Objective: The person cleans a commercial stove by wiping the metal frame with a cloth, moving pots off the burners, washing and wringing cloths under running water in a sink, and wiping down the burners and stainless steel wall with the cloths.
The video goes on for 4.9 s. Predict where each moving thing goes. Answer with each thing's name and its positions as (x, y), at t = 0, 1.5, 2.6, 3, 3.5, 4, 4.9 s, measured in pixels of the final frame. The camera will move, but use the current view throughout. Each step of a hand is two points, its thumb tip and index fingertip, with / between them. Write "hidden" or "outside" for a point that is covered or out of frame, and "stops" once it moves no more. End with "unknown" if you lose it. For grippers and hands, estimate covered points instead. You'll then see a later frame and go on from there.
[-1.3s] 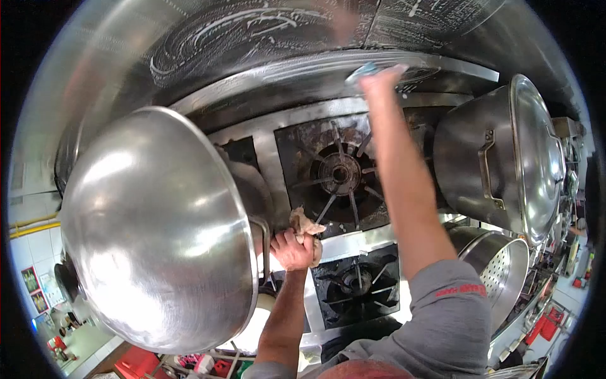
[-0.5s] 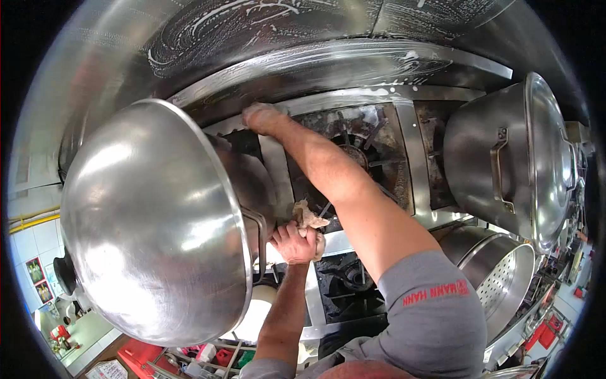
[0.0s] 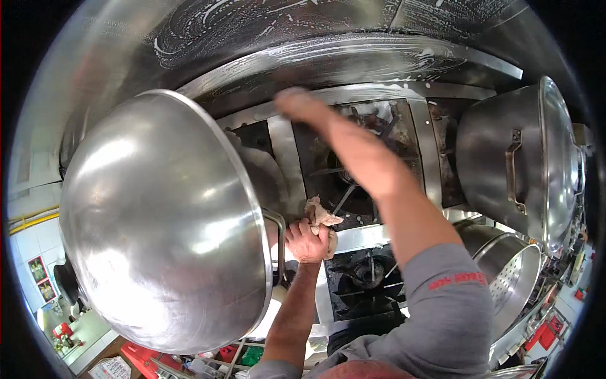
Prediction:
blue-grey scouring sponge: hidden (316, 184) (320, 197) (289, 105) (298, 133) (302, 144) (317, 202)
beige rag: (322, 221) (304, 247) (296, 236) (300, 238) (300, 235) (298, 237) (298, 247)
left hand: (322, 225)/(306, 220) (297, 248)/(286, 246) (297, 235)/(285, 243) (301, 236)/(286, 240) (299, 237)/(287, 241) (301, 239)/(288, 242) (277, 248)/(273, 242)
right hand: (283, 107)/(284, 107) (302, 210)/(298, 203) (297, 200)/(291, 193) (267, 120)/(265, 115) (279, 146)/(277, 141) (287, 157)/(281, 157) (317, 229)/(307, 231)

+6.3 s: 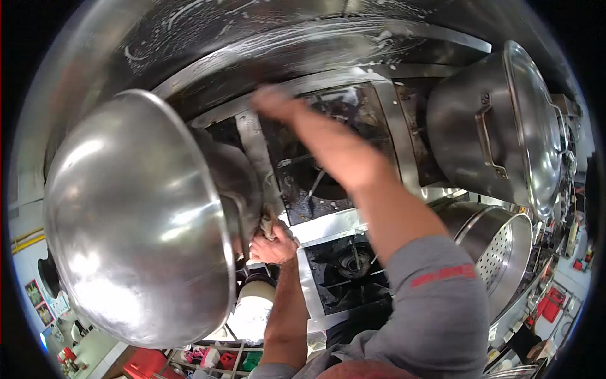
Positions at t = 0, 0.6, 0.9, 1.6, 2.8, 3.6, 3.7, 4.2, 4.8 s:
blue-grey scouring sponge: hidden (401, 137) (390, 61) (275, 60) (209, 82) (414, 32) (388, 50) (362, 35) (335, 245)
right hand: (265, 102)/(264, 103) (403, 140)/(402, 132) (399, 49)/(394, 49) (279, 55)/(306, 38) (210, 94)/(192, 94) (406, 28)/(415, 22) (388, 34)/(400, 35) (386, 30)/(372, 27) (337, 253)/(341, 246)

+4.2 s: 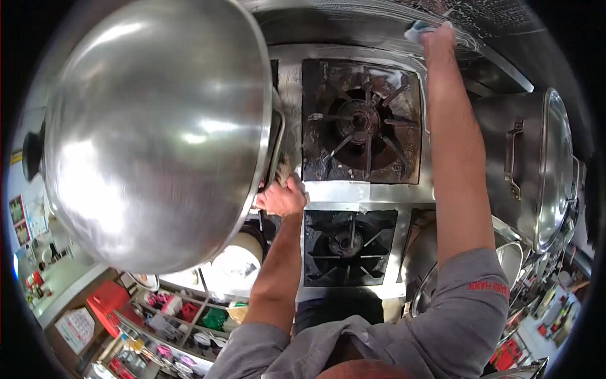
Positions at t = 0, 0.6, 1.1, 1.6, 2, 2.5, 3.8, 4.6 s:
blue-grey scouring sponge: (422, 32) (337, 220) (302, 245) stops
beige rag: (287, 177) (286, 172) (285, 176) (286, 200) stops
left hand: (289, 175)/(275, 180) (289, 179)/(275, 180) (300, 182)/(284, 181) (291, 295)/(281, 292) (286, 300)/(266, 298) (287, 302)/(266, 299) (179, 350)/(180, 351) (160, 344)/(162, 344)
right hand: (449, 35)/(436, 28) (342, 223)/(348, 217) (314, 276)/(322, 262) (347, 290)/(347, 280) (323, 304)/(319, 303) (288, 321)/(284, 314) (168, 304)/(172, 301) (160, 295)/(164, 295)

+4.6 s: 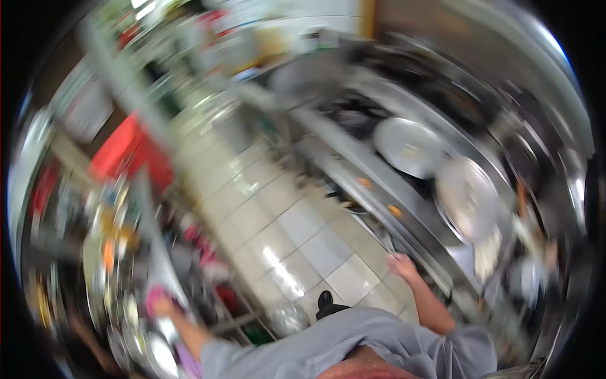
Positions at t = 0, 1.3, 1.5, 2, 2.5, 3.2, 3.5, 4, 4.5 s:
pink cloth: (159, 300) (517, 363) (527, 362) (548, 340) hidden hidden hidden (586, 232) hidden
left hand: (164, 289)/(165, 292) (535, 322)/(540, 315) (553, 291)/(557, 283) (558, 260)/(558, 252) (560, 256)/(559, 253) unknown
right hand: (388, 257)/(388, 263) (524, 362)/(527, 352) (532, 358)/(535, 352) (552, 331)/(555, 328) unknown

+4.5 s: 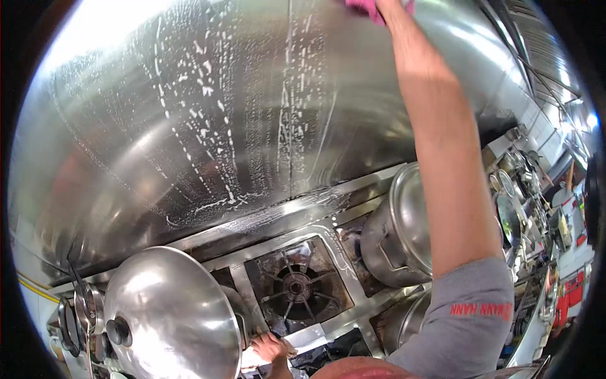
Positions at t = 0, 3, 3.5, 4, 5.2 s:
pink cloth: (374, 9) hidden (199, 222) outside (321, 48)

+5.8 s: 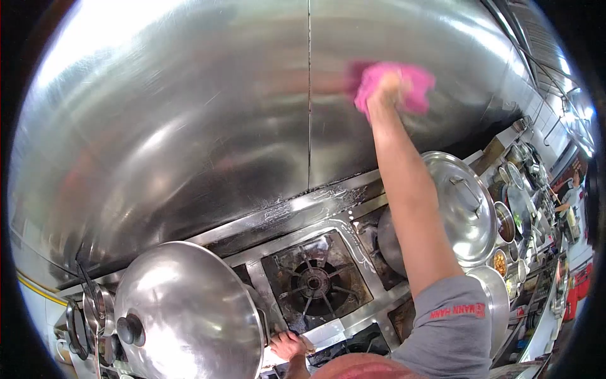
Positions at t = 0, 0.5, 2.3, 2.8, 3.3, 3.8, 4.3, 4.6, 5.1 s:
beige rag: (306, 345) (306, 345) hidden (306, 343) (306, 342) (306, 343) (324, 353) (341, 321) (329, 214)
pink cloth: hidden hidden hidden (233, 216) (338, 261) (318, 378) stops

